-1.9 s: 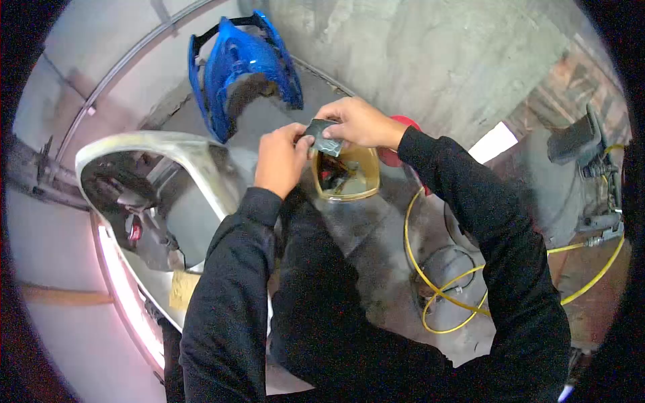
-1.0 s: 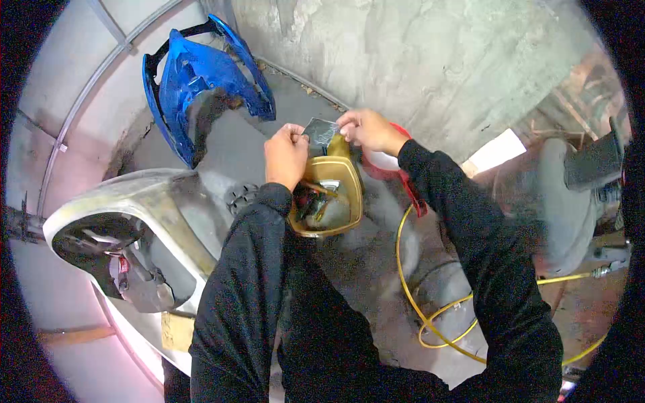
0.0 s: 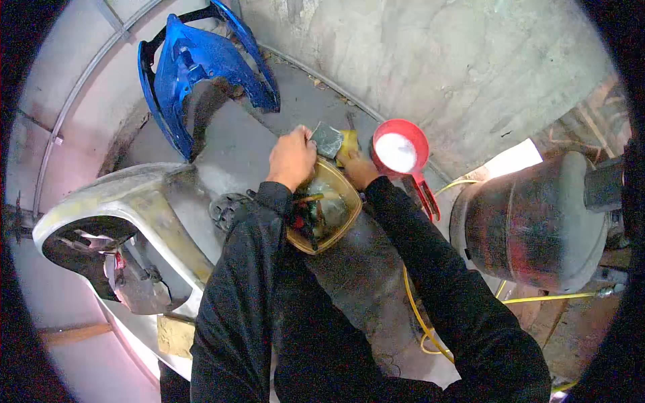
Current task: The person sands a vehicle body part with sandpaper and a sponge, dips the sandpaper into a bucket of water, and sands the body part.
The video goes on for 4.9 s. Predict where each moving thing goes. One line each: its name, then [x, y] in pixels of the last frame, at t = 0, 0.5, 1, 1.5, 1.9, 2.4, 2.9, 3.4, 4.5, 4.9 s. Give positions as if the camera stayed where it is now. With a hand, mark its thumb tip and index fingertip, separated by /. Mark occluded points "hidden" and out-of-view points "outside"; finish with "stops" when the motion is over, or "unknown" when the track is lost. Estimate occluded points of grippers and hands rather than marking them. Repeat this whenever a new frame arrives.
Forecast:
small worn gray sandpaper piece: [326, 140] [319, 140] [316, 180] hidden hidden hidden hidden [276, 166] [276, 166] hidden
dark sandpaper sheet with yellow backing: [348, 142] [347, 151] [339, 147] [343, 132] [315, 156] [352, 120] [297, 187] [311, 199] [298, 195] [130, 218]
left hand: [310, 142]/[306, 137] [303, 146]/[298, 140] [302, 176]/[304, 174] [296, 156]/[289, 140] [280, 155]/[287, 157] [270, 149]/[266, 147] [302, 170]/[299, 157] [309, 203]/[306, 185] [296, 177]/[302, 175] [155, 212]/[158, 202]
right hand: [342, 170]/[339, 158] [347, 156]/[346, 152] [366, 134]/[363, 127] [375, 124]/[371, 110] [349, 138]/[347, 127] [383, 121]/[381, 108] [309, 177]/[302, 168] [327, 196]/[324, 191] [315, 188]/[312, 181] [150, 218]/[147, 204]

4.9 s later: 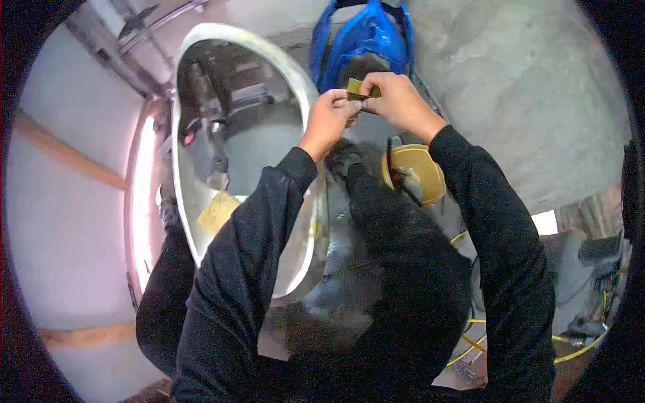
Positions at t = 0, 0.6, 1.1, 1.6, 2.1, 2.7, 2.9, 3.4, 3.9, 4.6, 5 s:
dark sandpaper sheet with yellow backing: [358, 90] [268, 200] [278, 200] [272, 184] [266, 192] [260, 180] [281, 198] [316, 153] [294, 186] [274, 200] [270, 197]
white scooter body panel: [247, 176] [247, 176] [247, 176] [247, 176] [247, 176] [252, 194] [267, 195] [275, 197] [258, 191] [238, 201] [237, 202]
left hand: [357, 102]/[356, 100] [269, 215]/[264, 202] [272, 205]/[277, 195] [265, 188]/[266, 187] [245, 183]/[251, 188] [265, 198]/[266, 198] [288, 210]/[286, 204] [304, 211]/[284, 194] [268, 216]/[258, 197] [274, 248]/[267, 221] [281, 251]/[260, 218]
right hand: [365, 102]/[367, 94] [276, 198]/[277, 196] [287, 205]/[276, 198] [270, 177]/[272, 175] [264, 184]/[267, 180] [270, 184]/[260, 178] [295, 200]/[291, 198] [326, 181]/[321, 167] [306, 210]/[292, 199] [280, 207]/[284, 203] [274, 205]/[272, 196]

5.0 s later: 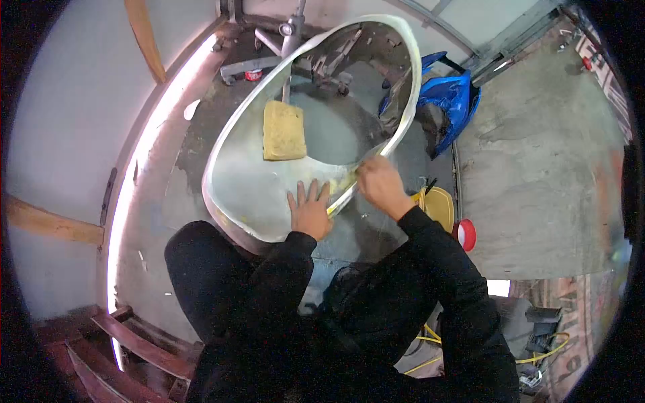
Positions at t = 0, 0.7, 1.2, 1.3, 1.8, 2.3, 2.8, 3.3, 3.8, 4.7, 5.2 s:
dark sandpaper sheet with yellow backing: [359, 172] [356, 172] [369, 154] [356, 172] [368, 158] [376, 149] [379, 145] [373, 151] [373, 155] [364, 160] [346, 182]
right hand: [360, 180]/[360, 172] [355, 182]/[359, 176] [369, 172]/[373, 168] [361, 176]/[363, 171] [368, 168]/[374, 166] [373, 165]/[377, 160] [380, 152]/[384, 151] [370, 159]/[380, 157] [375, 168]/[380, 163] [363, 169]/[371, 169] [351, 187]/[356, 183]

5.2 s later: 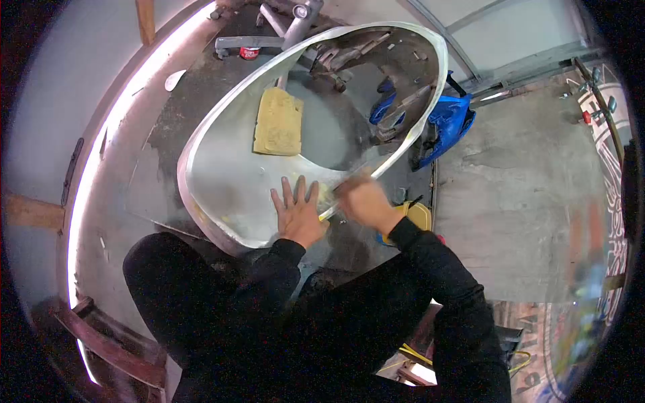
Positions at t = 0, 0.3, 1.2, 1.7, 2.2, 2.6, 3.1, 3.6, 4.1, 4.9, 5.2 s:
dark sandpaper sheet with yellow backing: [340, 190] [334, 195] [345, 191] [353, 210] [351, 217] [355, 222] [361, 218] [354, 223] [377, 193] [358, 172] [350, 174]
white scooter body panel: [299, 159] [300, 158] [301, 157] [330, 175] [328, 175] [340, 183] [354, 175] [364, 203] [390, 180] [388, 146] [389, 145]
left hand: [324, 223]/[314, 183] [326, 223]/[313, 183] [245, 102]/[239, 89] [286, 92]/[285, 64] [323, 109]/[333, 69] [337, 116]/[348, 62] [350, 123]/[389, 68] [398, 138]/[443, 87] [428, 110]/[459, 75] [383, 122]/[419, 93] [386, 109]/[412, 76]
right hand: [344, 197]/[349, 193] [345, 194]/[350, 193] [349, 205]/[343, 193] [357, 225]/[352, 214] [351, 231]/[349, 219] [354, 237]/[352, 223] [356, 229]/[355, 223] [355, 227]/[354, 225] [381, 200]/[378, 194] [355, 182]/[357, 170] [344, 187]/[347, 174]

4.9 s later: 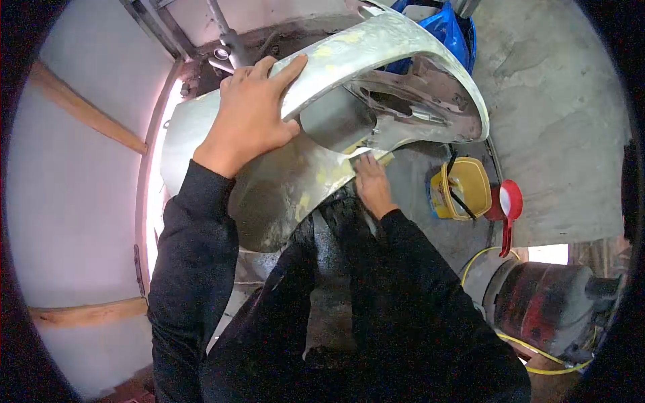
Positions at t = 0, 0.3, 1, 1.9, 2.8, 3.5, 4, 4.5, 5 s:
dark sandpaper sheet with yellow backing: [359, 161] [352, 168] [365, 159] [366, 160] [371, 160] [348, 168] [351, 165] [342, 180] [337, 184]
white scooter body panel: [307, 141] [307, 140] [309, 136] [311, 138] [309, 141] [293, 141] [291, 138] [286, 141] [297, 136]
left hand: [283, 121]/[300, 57] [267, 111]/[279, 49] [264, 113]/[275, 51] [263, 109]/[276, 51] [256, 115]/[269, 51] [247, 108]/[281, 60] [259, 98]/[293, 53] [264, 96]/[298, 51] [272, 98]/[308, 52]
right hand: [360, 175]/[357, 160] [352, 185]/[349, 170] [367, 171]/[365, 156] [362, 176]/[360, 162] [371, 172]/[370, 160] [355, 182]/[349, 168] [354, 180]/[350, 168] [353, 189]/[346, 174] [341, 194]/[335, 182]

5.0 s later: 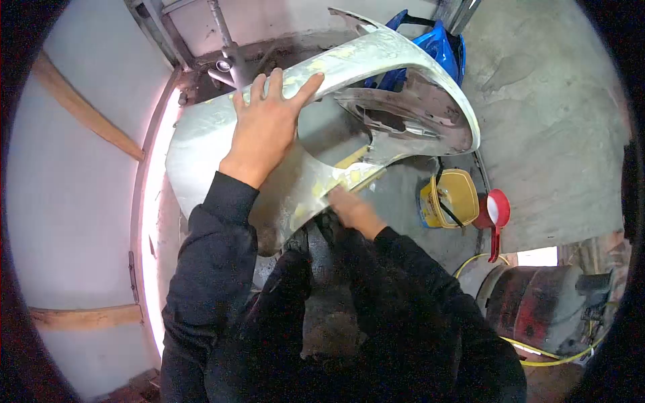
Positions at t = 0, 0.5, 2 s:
dark sandpaper sheet with yellow backing: [333, 195] [349, 180] [359, 175]
right hand: [336, 205]/[331, 194] [354, 188]/[352, 179] [358, 188]/[356, 172]

